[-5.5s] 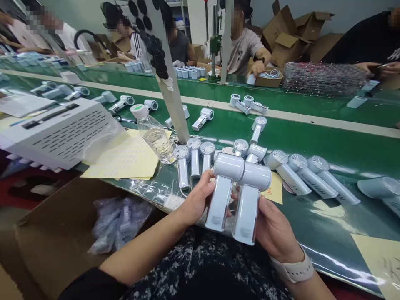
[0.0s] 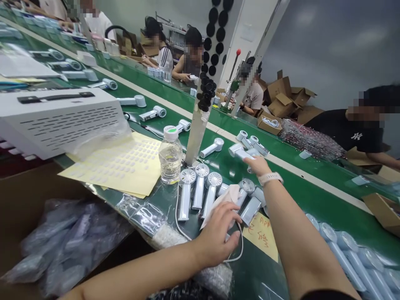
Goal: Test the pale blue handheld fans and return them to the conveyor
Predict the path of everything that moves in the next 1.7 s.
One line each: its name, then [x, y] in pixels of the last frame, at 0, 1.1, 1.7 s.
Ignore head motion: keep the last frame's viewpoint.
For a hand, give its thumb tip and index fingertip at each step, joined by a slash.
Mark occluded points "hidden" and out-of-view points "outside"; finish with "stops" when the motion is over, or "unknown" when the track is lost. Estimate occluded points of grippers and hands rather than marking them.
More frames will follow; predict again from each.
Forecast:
pale blue handheld fan: [241, 153] [225, 218] [222, 209]
white charging cable: [188, 237] [220, 257] [200, 286]
left hand: [235, 234]/[241, 223] [212, 209]/[228, 219] [211, 197]/[228, 210]
right hand: [242, 159]/[244, 160] [240, 232]/[238, 237] [225, 260]/[223, 276]

